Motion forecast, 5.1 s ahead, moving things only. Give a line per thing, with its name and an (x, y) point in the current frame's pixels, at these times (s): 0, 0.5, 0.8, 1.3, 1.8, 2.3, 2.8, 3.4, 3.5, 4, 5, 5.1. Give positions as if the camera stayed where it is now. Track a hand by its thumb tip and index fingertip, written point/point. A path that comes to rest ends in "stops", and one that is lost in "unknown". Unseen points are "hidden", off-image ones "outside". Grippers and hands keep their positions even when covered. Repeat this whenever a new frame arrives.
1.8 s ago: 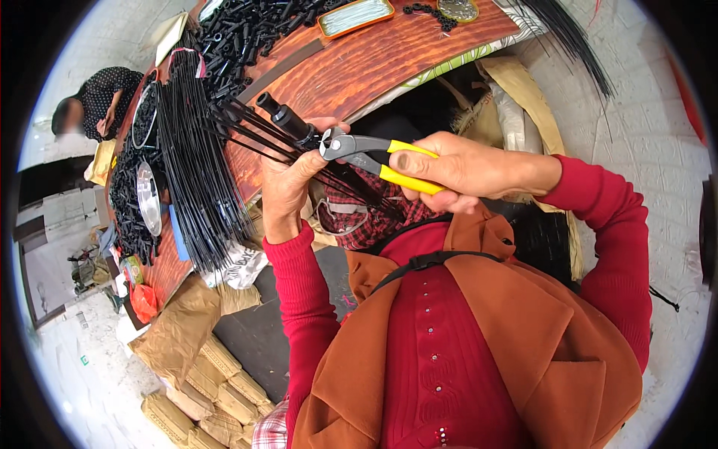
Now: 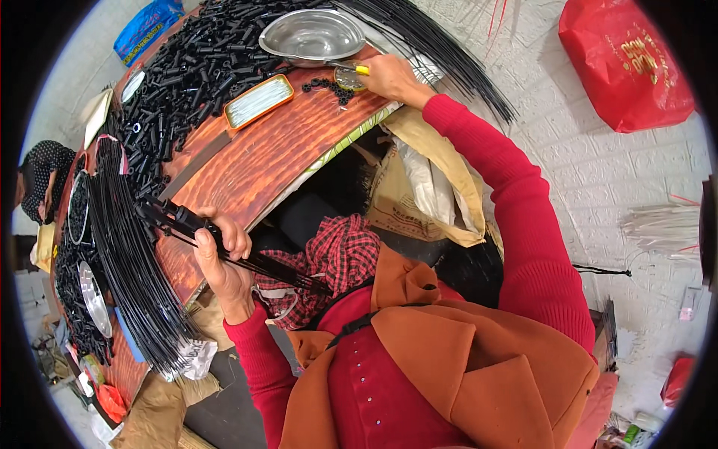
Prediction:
yellow-handled pliers: (359, 70) (341, 74) (339, 76) (344, 75) (343, 72) (340, 73) (337, 71) (350, 59) (340, 64) (231, 255) (208, 280) (208, 277)
black umbrella rib assembly: (224, 242) (219, 224) (221, 223) (225, 219) (230, 204) (232, 201) (234, 188) (231, 205) (226, 219) (218, 314) (213, 321) (213, 319)
left hand: (206, 245)/(226, 227) (203, 220)/(219, 204) (203, 220)/(220, 205) (206, 215)/(225, 201) (214, 201)/(232, 187) (214, 198)/(232, 183) (217, 185)/(235, 173) (213, 204)/(233, 187) (209, 217)/(227, 199) (202, 311)/(220, 271) (206, 317)/(218, 302) (207, 315)/(219, 300)
right hand: (369, 85)/(377, 82) (355, 84)/(360, 79) (359, 83)/(364, 78) (359, 83)/(359, 79) (360, 83)/(360, 78) (353, 81)/(351, 76) (349, 79)/(345, 73) (348, 76)/(352, 75) (337, 85)/(341, 88) (235, 285)/(239, 274) (215, 307)/(224, 304) (215, 306)/(225, 302)

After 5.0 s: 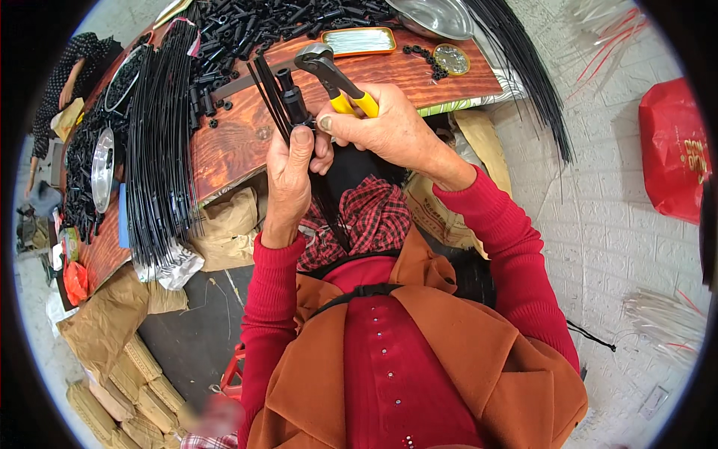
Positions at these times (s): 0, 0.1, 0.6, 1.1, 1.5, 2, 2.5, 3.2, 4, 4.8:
yellow-handled pliers: (347, 94) (347, 93) (325, 108) (340, 92) (339, 91) (338, 91) (337, 92) (339, 104) (376, 127) (376, 121)
black umbrella rib assembly: (306, 152) (307, 150) (300, 148) (297, 149) (299, 147) (297, 144) (298, 145) (281, 153) (307, 151) (303, 150)
left hand: (308, 138)/(324, 135) (309, 136)/(325, 134) (304, 134)/(319, 124) (296, 134)/(317, 114) (298, 130)/(317, 112) (299, 126)/(317, 109) (298, 127)/(314, 111) (276, 135)/(301, 111) (311, 133)/(333, 122) (307, 137)/(330, 124)
right hand: (334, 127)/(340, 134) (334, 126)/(340, 133) (328, 123)/(341, 119) (320, 118)/(315, 121) (320, 119)/(313, 121) (320, 114)/(312, 116) (317, 116)/(310, 116) (325, 129)/(339, 144) (382, 142)/(399, 141) (372, 147)/(386, 159)

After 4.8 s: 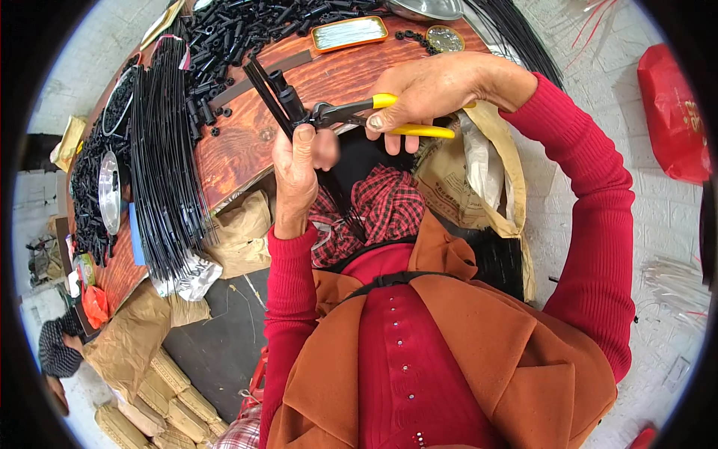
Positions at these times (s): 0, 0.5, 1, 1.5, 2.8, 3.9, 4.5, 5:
yellow-handled pliers: (378, 111) (381, 103) (381, 102) (380, 105) (345, 119) (374, 121) (384, 127) (362, 129)
black umbrella rib assembly: (309, 148) (312, 138) (314, 136) (313, 138) (290, 164) (316, 146) (327, 151) (314, 154)
left hand: (310, 135)/(332, 119) (315, 127)/(327, 131) (316, 128)/(336, 115) (316, 131)/(332, 118) (268, 147)/(296, 141) (294, 137)/(328, 126) (310, 146)/(339, 141) (298, 142)/(321, 136)
right hand: (378, 137)/(393, 148) (387, 129)/(399, 137) (392, 127)/(398, 134) (391, 127)/(398, 138) (347, 142)/(356, 129) (365, 110)/(381, 129) (376, 118)/(396, 136) (366, 123)/(388, 135)

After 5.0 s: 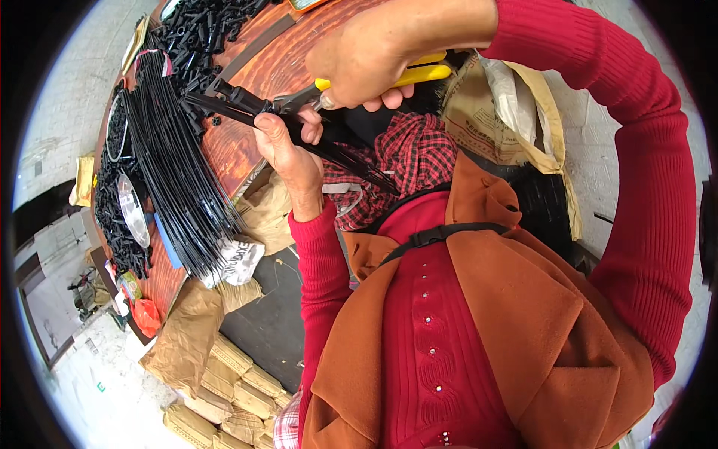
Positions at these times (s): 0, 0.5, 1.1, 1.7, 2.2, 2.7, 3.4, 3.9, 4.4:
yellow-handled pliers: (331, 88) (340, 84) (341, 102) (345, 121) (352, 103) (343, 107) (352, 114) (363, 111) (361, 110)
black umbrella rib assembly: (288, 131) (286, 128) (288, 129) (281, 147) (293, 132) (295, 129) (301, 131) (314, 129) (311, 129)
left hand: (261, 126)/(295, 108) (253, 124)/(294, 98) (258, 127)/(296, 102) (245, 151)/(287, 119) (262, 130)/(300, 103) (269, 128)/(294, 104) (261, 138)/(293, 101) (278, 137)/(305, 102) (273, 135)/(304, 99)
right hand: (333, 79)/(369, 87) (344, 80)/(368, 95) (340, 125)/(369, 132) (340, 149)/(361, 156) (346, 131)/(368, 139) (351, 127)/(372, 125) (354, 136)/(378, 139) (373, 134)/(399, 139) (373, 131)/(393, 135)

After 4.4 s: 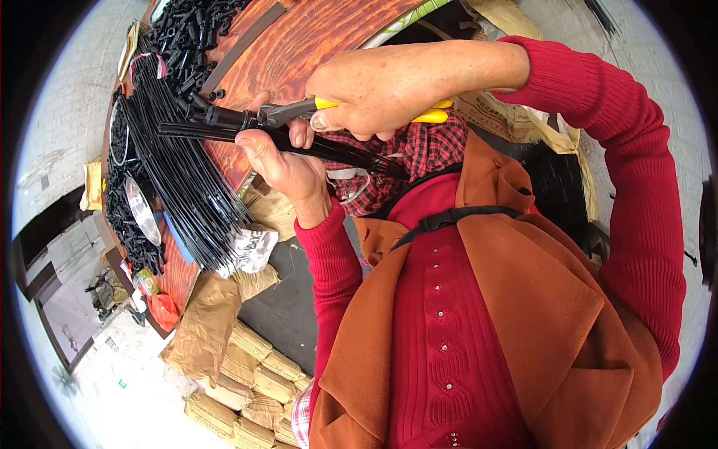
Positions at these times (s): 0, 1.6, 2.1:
yellow-handled pliers: (326, 109) (312, 83) (285, 43)
black umbrella rib assembly: (278, 136) (246, 134) (213, 147)
left hand: (236, 151)/(269, 104) (206, 153)/(228, 103) (183, 159)/(206, 114)
right hand: (342, 131)/(368, 132) (308, 109)/(334, 113) (292, 56)/(299, 35)

